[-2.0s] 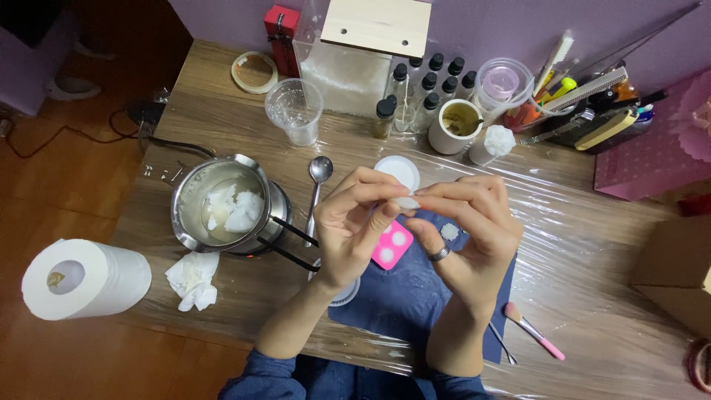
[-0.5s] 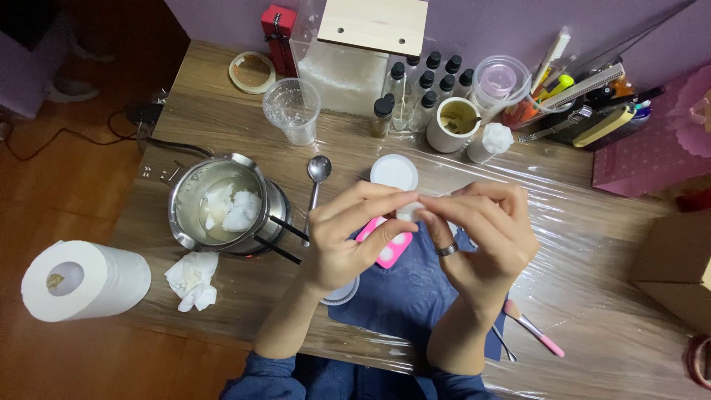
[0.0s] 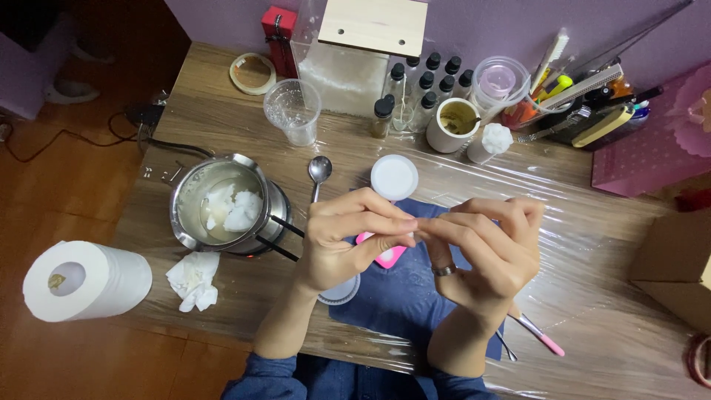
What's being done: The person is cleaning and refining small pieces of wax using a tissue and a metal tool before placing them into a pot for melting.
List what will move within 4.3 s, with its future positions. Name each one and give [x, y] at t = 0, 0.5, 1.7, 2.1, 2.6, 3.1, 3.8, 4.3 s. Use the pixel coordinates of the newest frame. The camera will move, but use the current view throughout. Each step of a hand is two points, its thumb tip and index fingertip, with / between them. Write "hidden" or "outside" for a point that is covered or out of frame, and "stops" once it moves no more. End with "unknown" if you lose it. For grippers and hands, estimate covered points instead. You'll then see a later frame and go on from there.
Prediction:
small translucent white wax piece: [416, 230] [404, 216] hidden [397, 215] [403, 204] [398, 204] stops
left hand: [418, 237]/[419, 232] [400, 220]/[400, 215] [398, 224]/[403, 229] [400, 221]/[397, 205] [396, 205]/[400, 199] [383, 199]/[389, 192] [380, 194]/[391, 196] [382, 204]/[388, 191]
right hand: [422, 220]/[422, 231] [419, 219]/[416, 208] [437, 228]/[415, 234] [398, 225]/[406, 203] [407, 204]/[408, 205] [406, 209]/[400, 202] [402, 209]/[405, 211] [432, 210]/[429, 228]

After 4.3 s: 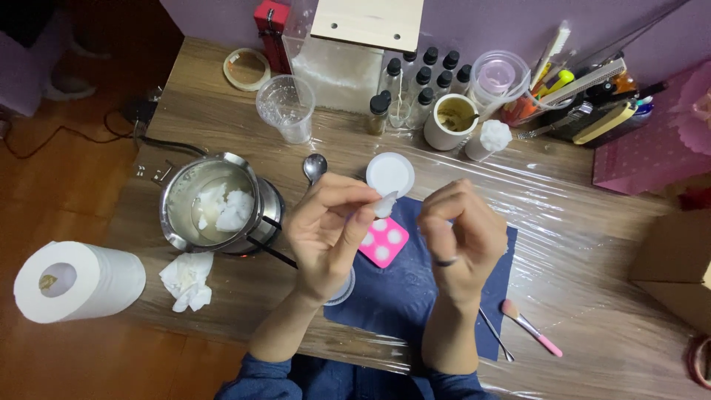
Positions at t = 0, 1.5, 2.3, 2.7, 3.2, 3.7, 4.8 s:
small translucent white wax piece: [384, 204] [247, 206] [175, 210] hidden hidden hidden hidden
left hand: [369, 206]/[376, 192] [248, 209]/[231, 181] [152, 213]/[171, 203] [176, 214]/[178, 199] [154, 199]/[155, 206] [164, 201]/[170, 204] [151, 187]/[163, 196]
right hand: [421, 212]/[419, 230] [386, 202]/[389, 200] [192, 208]/[192, 208] [190, 200]/[185, 207] [191, 208]/[173, 202] [320, 212]/[337, 224] [367, 241]/[367, 260]

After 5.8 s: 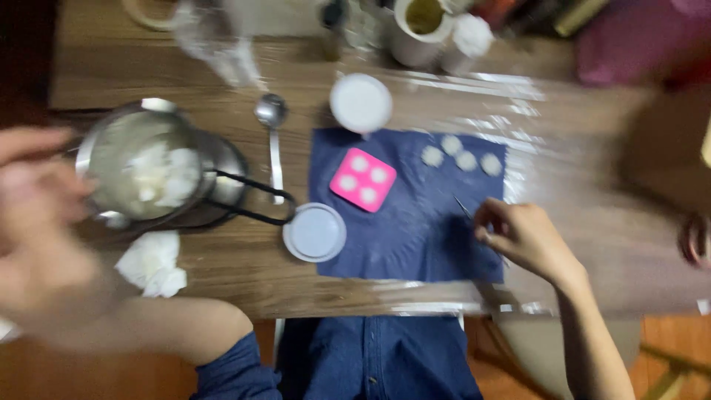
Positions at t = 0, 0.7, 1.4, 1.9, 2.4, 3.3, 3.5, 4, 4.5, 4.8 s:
thin double-ended metal tool: [475, 222] [128, 130] [173, 128] hidden hidden hidden hidden hidden hidden hidden
left hand: [21, 174]/[62, 138] [114, 128]/[70, 93] [70, 110]/[86, 129] [68, 110]/[91, 131] [49, 126]/[85, 151] [55, 126]/[87, 150] [45, 125]/[80, 161] [61, 123]/[75, 173] [69, 124]/[77, 175] [82, 125]/[82, 173]
right hand: [485, 237]/[478, 232] [147, 148]/[164, 133] [205, 156]/[205, 154] [214, 154]/[178, 147] [158, 152]/[169, 163] [175, 152]/[179, 166] [174, 153]/[155, 163] [172, 151]/[152, 167] [192, 161]/[165, 171] [205, 165]/[178, 171]

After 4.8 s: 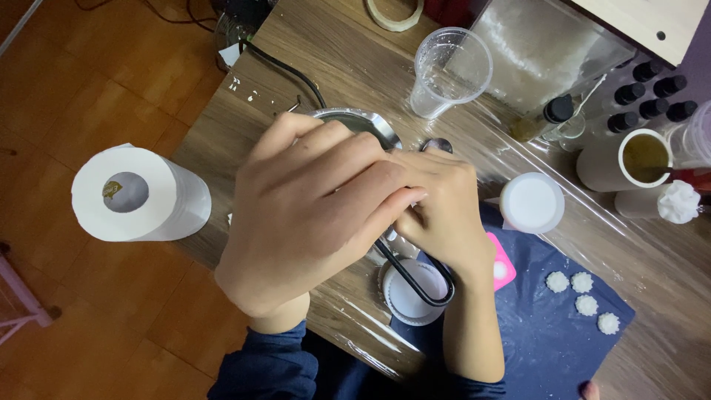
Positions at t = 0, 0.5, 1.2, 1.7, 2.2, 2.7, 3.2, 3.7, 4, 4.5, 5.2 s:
thin double-ended metal tool: hidden hidden hidden [422, 189] [428, 180] [427, 179] [432, 170] [501, 125] [506, 125] [546, 133] [551, 138]
left hand: [410, 158]/[375, 197] [398, 152]/[388, 192] [430, 163]/[389, 200] [410, 180]/[404, 171] [365, 173]/[344, 153] [344, 169]/[330, 148] [328, 143]/[326, 157] [369, 152]/[360, 171] [375, 164]/[361, 179] [403, 141]/[382, 166] [397, 141]/[379, 167]
right hand: [409, 198]/[383, 191] [411, 195]/[399, 196] [410, 176]/[395, 193] [422, 195]/[402, 191] [410, 176]/[395, 176] [410, 176]/[395, 172] [407, 169]/[401, 170] [507, 122]/[496, 119] [510, 124]/[495, 123] [567, 126]/[551, 128] [581, 132]/[563, 133]

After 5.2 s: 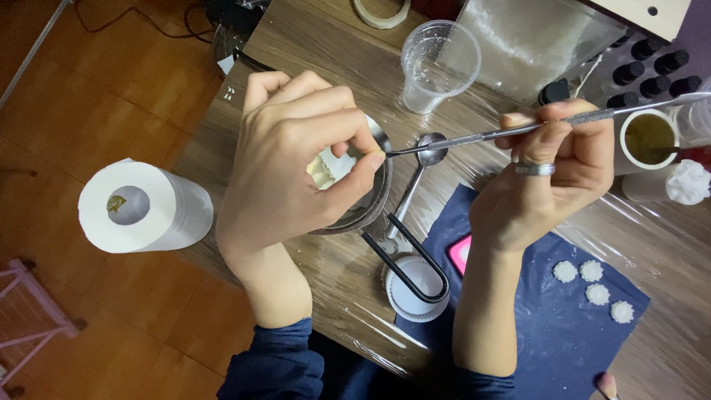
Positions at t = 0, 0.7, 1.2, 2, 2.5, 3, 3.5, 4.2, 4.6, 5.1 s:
thin double-ended metal tool: [528, 129] [543, 139] [555, 137] [546, 118] [535, 132] [598, 171] [565, 174] [473, 160] [453, 172] [446, 184]
left hand: [372, 142]/[357, 169] [387, 171]/[382, 172] [421, 139]/[403, 143] [404, 171]/[389, 198] [432, 175]/[385, 183] [396, 146]/[362, 196] [334, 153]/[319, 190] [306, 127]/[324, 173] [292, 116]/[318, 162] [292, 113]/[320, 148]
right hand: [561, 121]/[546, 121] [585, 131]/[580, 127] [611, 135]/[584, 130] [610, 103]/[583, 101] [578, 115]/[555, 124] [674, 179]/[692, 161] [610, 175]/[595, 158] [498, 160]/[480, 155] [454, 169]/[440, 172] [445, 184]/[425, 184]

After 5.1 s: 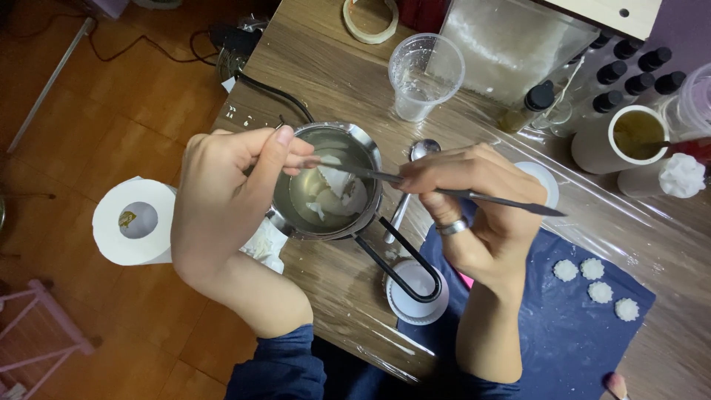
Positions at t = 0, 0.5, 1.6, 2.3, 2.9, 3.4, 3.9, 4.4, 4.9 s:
thin double-ended metal tool: [428, 187] [424, 198] [452, 150] [505, 173] [496, 177] [503, 182] [518, 195] [514, 196] [542, 184]
left hand: [283, 128]/[312, 158] [282, 131]/[315, 161] [318, 153]/[328, 169] [339, 150]/[342, 164] [341, 153]/[342, 169] [354, 152]/[352, 173] [342, 136]/[351, 150] [335, 136]/[349, 147] [380, 188]/[380, 164]
right hand: [426, 186]/[409, 187] [423, 192]/[407, 200] [463, 149]/[447, 146] [528, 179]/[510, 165] [540, 180]/[521, 171] [554, 190]/[538, 179] [541, 202]/[517, 196] [529, 208]/[516, 196] [591, 197]/[567, 180]

